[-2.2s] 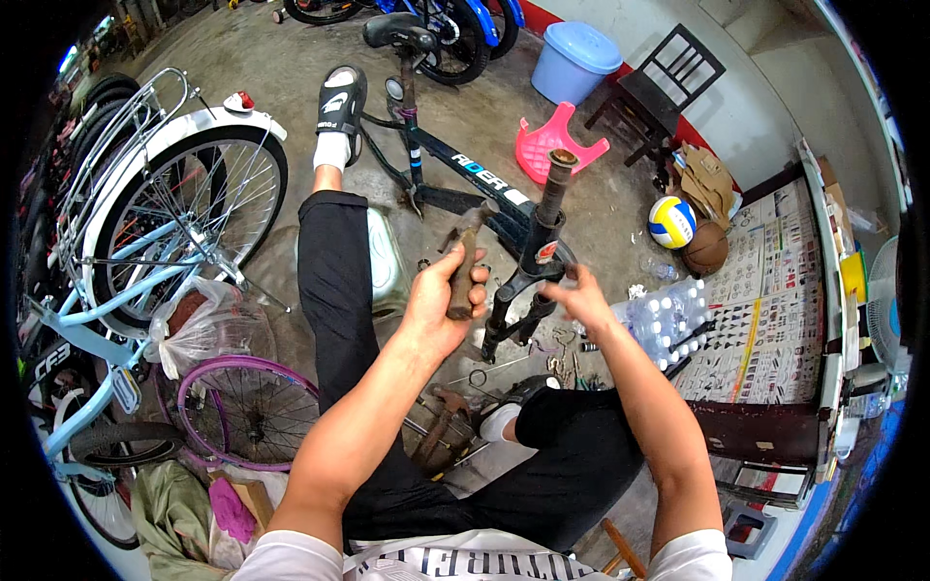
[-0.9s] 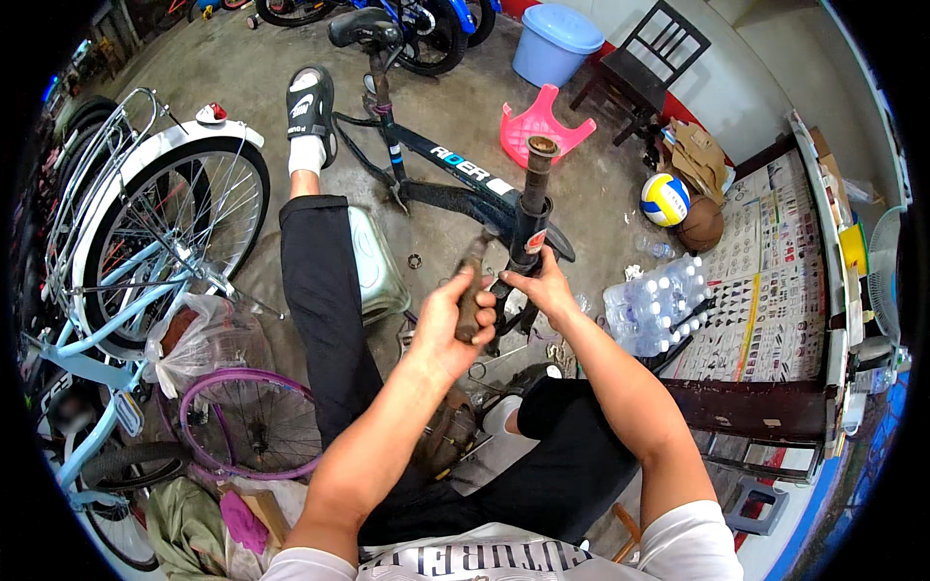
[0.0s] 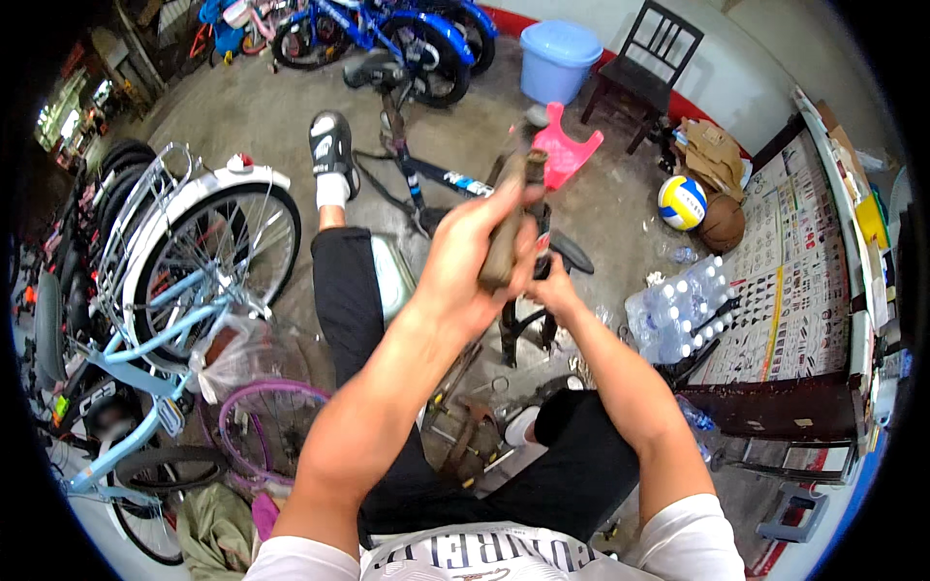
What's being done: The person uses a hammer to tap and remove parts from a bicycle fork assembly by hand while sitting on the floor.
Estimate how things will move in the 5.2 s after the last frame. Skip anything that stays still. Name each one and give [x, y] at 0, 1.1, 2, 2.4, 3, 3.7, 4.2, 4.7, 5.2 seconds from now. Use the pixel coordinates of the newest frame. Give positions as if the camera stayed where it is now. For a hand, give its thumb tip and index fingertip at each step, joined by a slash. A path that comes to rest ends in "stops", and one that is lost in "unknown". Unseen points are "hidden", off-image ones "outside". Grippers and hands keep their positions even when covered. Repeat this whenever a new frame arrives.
claw hammer with short wooden handle: [509, 218] [442, 270] [440, 219] [454, 225] [476, 275] [484, 230] [463, 220] [540, 279] [553, 224]
black bicycle fork: [533, 283] [521, 284] [555, 272] [553, 264] [554, 271] [556, 272] [546, 279] [545, 285] [538, 290]
dark RIDER bicycle frame: [453, 189] [450, 199] [470, 192] [469, 193] [473, 196] [468, 194] [455, 194] [470, 196] [462, 192]
left hand: [502, 189]/[536, 206] [459, 290]/[457, 291] [460, 220]/[452, 234] [473, 211]/[468, 228] [494, 279]/[486, 293] [488, 222]/[500, 236] [474, 238]/[471, 246] [544, 276]/[550, 292] [561, 214]/[573, 226]
right hand: [514, 285]/[538, 264] [509, 282]/[525, 264] [543, 276]/[543, 256] [546, 275]/[547, 263] [543, 281]/[545, 251] [539, 278]/[554, 240] [535, 275]/[559, 260] [537, 280]/[540, 270] [535, 277]/[537, 268]

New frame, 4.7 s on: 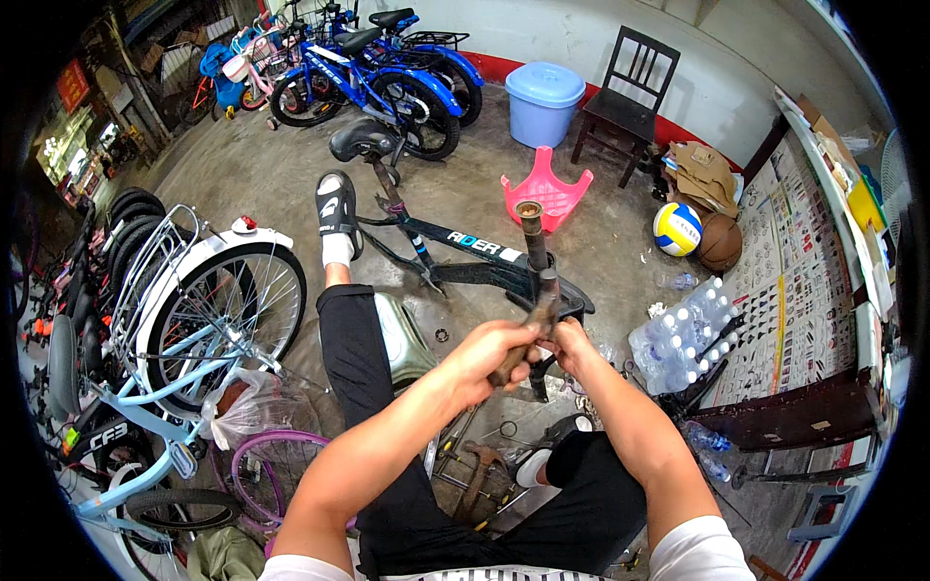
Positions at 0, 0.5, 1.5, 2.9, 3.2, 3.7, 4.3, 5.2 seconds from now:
claw hammer with short wooden handle: [532, 328] [539, 275] [503, 264] [473, 269] [472, 290] [550, 302] [556, 264] [562, 331]
black bicycle fork: [545, 331] [539, 336] [545, 305] [550, 304] [551, 303] [550, 325] [548, 329] [544, 302]
left hand: [535, 326]/[542, 340] [545, 265]/[559, 275] [512, 268]/[510, 280] [500, 256]/[495, 265] [480, 295]/[480, 303] [565, 297]/[565, 305] [570, 271]/[573, 282] [569, 343]/[568, 352]
right hand: [537, 327]/[539, 317] [535, 324]/[536, 315] [535, 221]/[542, 199] [540, 211]/[545, 196] [537, 214]/[541, 199] stops

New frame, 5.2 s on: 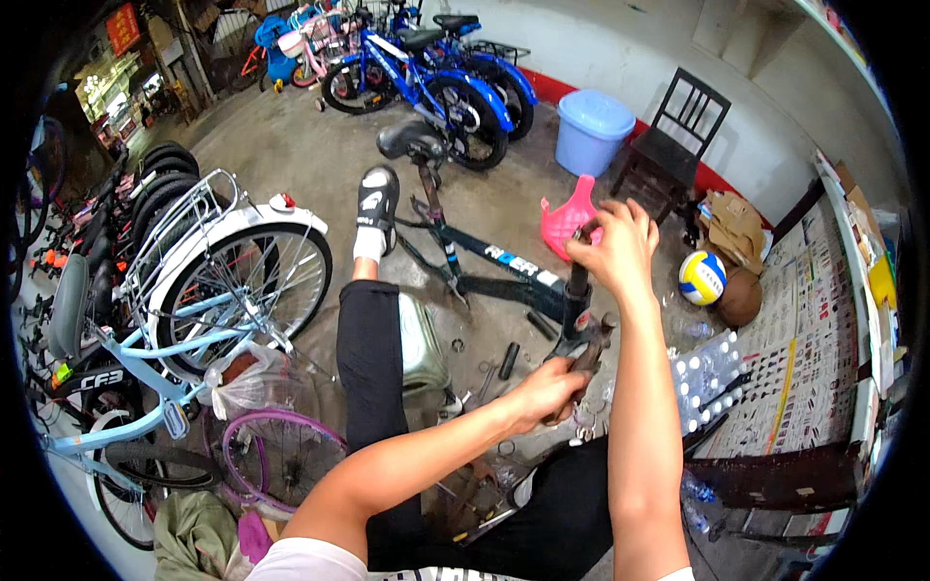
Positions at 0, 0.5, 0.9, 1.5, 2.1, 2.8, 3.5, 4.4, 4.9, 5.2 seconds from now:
claw hammer with short wooden handle: [584, 363] [501, 441] [483, 442] [480, 446] [481, 480] [503, 464] [479, 486] [467, 466] [458, 476] [458, 476]
metal headset ring nut: [586, 232] [548, 208] [531, 215] [533, 206] [666, 315] [737, 389] [743, 374] hidden hidden hidden
left hand: [589, 376]/[586, 385] [502, 455]/[504, 459] [488, 458]/[488, 466] [485, 461]/[488, 468] [484, 474]/[486, 481] [500, 470]/[500, 476] [486, 481]/[482, 488] [482, 472]/[466, 459] [565, 359]/[552, 342] [565, 365]/[552, 347]
right hand: [575, 247]/[590, 231] [540, 225]/[563, 200] [516, 233]/[543, 196] [518, 224]/[539, 187] [681, 276]/[710, 276] [719, 392]/[752, 378] [728, 380]/[750, 366] [572, 341]/[595, 308] [557, 316]/[581, 295] [548, 286]/[570, 274]

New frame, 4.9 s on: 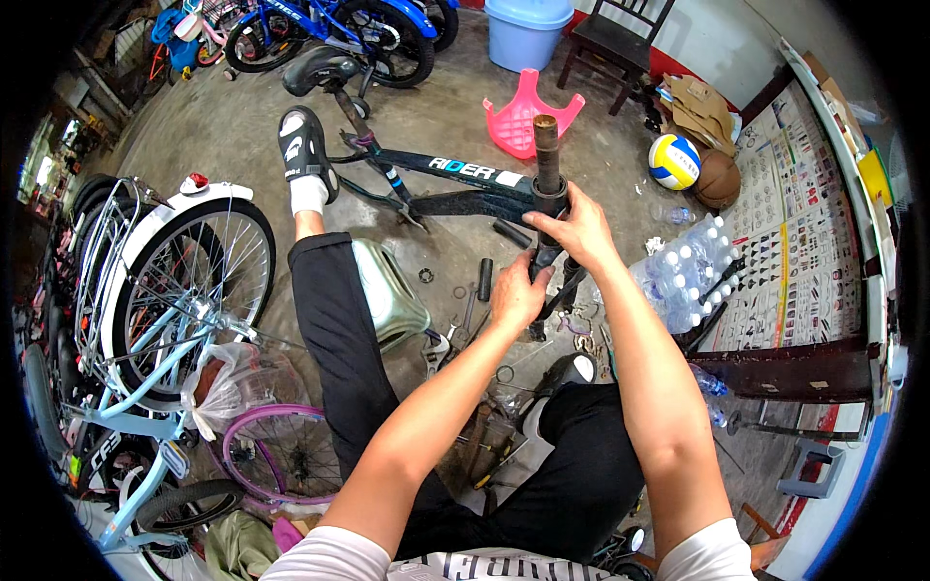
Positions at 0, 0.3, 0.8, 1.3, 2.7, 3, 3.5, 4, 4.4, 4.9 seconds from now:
black bicycle fork: [548, 247] [545, 250] [554, 264] [546, 256] [473, 279] [513, 283] [593, 338] [613, 341] [637, 360] [638, 354]
dark RIDER bicycle frame: [458, 174] [444, 160] [434, 129] [430, 103] [475, 144] stops
left hand: [549, 269]/[529, 252] [551, 275]/[531, 257] [559, 289]/[538, 276] [550, 285]/[535, 276] [476, 306]/[470, 305] [517, 315]/[502, 298] [577, 347]/[555, 320] [576, 331]/[580, 296] [577, 325]/[573, 300] [586, 318]/[582, 287]
right hand: [530, 221]/[552, 193] [512, 188]/[536, 170] [479, 121]/[502, 104] [476, 69]/[492, 53] [590, 161]/[619, 145] [609, 266]/[616, 227] [636, 294]/[663, 245] [651, 300]/[661, 251] [640, 292]/[653, 235] [634, 289]/[646, 230]

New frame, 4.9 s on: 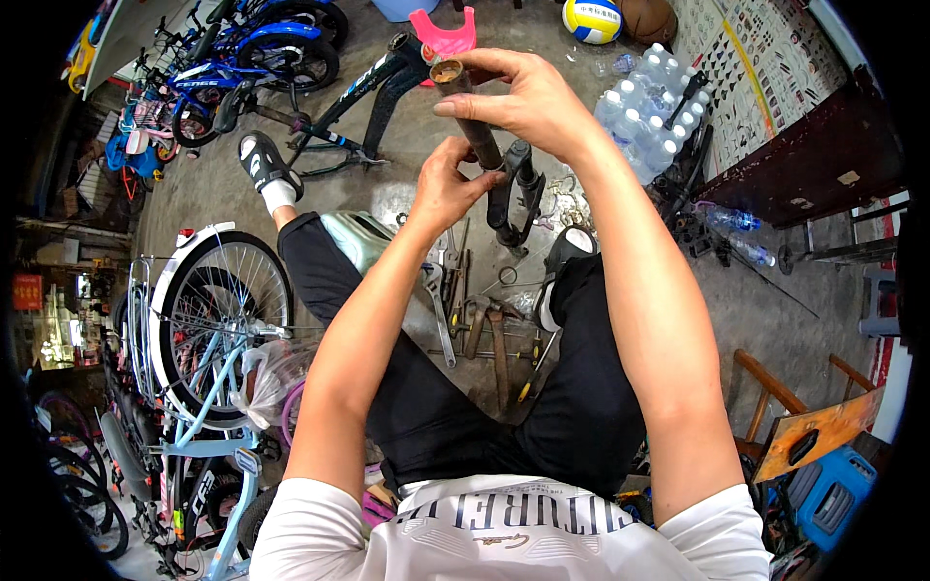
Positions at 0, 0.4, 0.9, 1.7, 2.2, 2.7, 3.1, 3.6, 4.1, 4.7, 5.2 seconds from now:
claw hammer with short wooden handle: [475, 330] [475, 330] [475, 330] [475, 330] [475, 330] [475, 330] [475, 330] [480, 328] [485, 327] [460, 264] [512, 243]
black bicycle fork: [501, 170] [492, 170] [498, 165] [509, 177] [514, 181] [513, 183] [505, 179] [508, 178] [514, 192] [552, 195] [543, 187]
caged ball bearing ring: [491, 166] [459, 119] [450, 72] [452, 117] [466, 115] [465, 120] hidden hidden hidden hidden hidden
left hand: [500, 177]/[484, 152] [471, 138]/[449, 115] [467, 97]/[441, 54] [465, 148]/[450, 92] [454, 136]/[455, 105] [443, 130]/[459, 124] [469, 261]/[472, 265] [475, 287]/[466, 286] [494, 338]/[477, 331] [477, 264]/[491, 276] [525, 256]/[539, 268]
right hand: [443, 113]/[453, 65] [503, 57]/[486, 60] [466, 144]/[467, 115] [482, 126]/[480, 115] [488, 122]/[495, 125] [484, 122]/[491, 123] [525, 148]/[513, 116] [578, 177]/[565, 137] [593, 150]/[582, 114] [640, 170]/[637, 128] [624, 160]/[615, 123]

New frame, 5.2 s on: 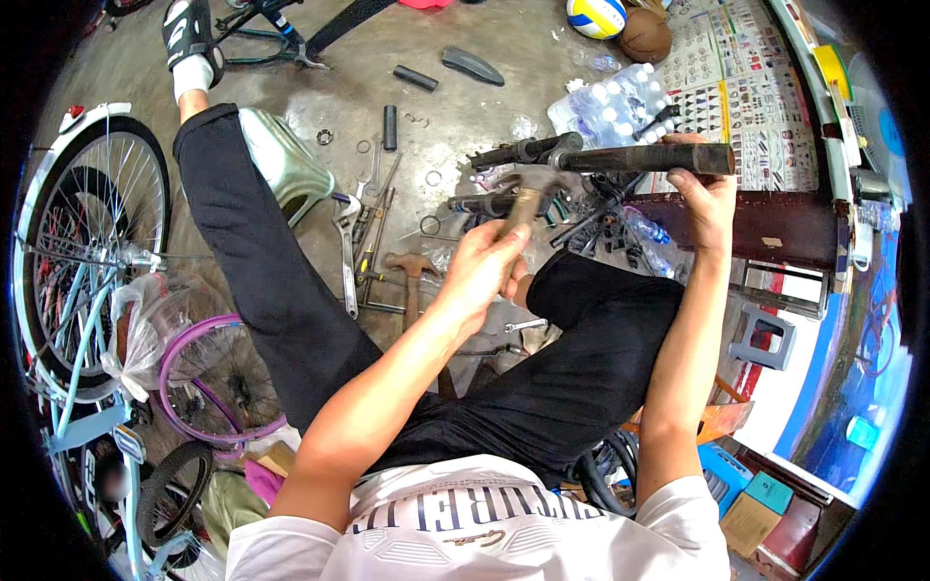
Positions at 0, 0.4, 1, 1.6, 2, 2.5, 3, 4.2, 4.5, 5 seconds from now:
claw hammer with short wooden handle: [523, 208] [533, 193] [469, 213] [510, 201] [474, 203] [481, 214] [517, 201] [529, 191] [477, 197] [478, 186]
black bicycle fork: [570, 160] [584, 159] [564, 163] [561, 161] [568, 166] [565, 165] [565, 164] [580, 166] [591, 173] [586, 184]
left hand: [521, 222]/[526, 238] [535, 216]/[536, 228] [480, 218]/[488, 230] [521, 214]/[522, 220] [486, 216]/[486, 226] [496, 222]/[496, 231] [524, 222]/[524, 228] [527, 212]/[521, 212] [481, 209]/[481, 223] [483, 198]/[488, 208]
right hand: [668, 175]/[671, 141] [667, 169]/[674, 135] [662, 168]/[669, 135] [664, 163]/[669, 131] [579, 190]/[589, 131] [607, 177]/[612, 143] [642, 135]/[641, 136] [657, 144]/[655, 146] [680, 162]/[673, 158] [678, 190]/[678, 178]

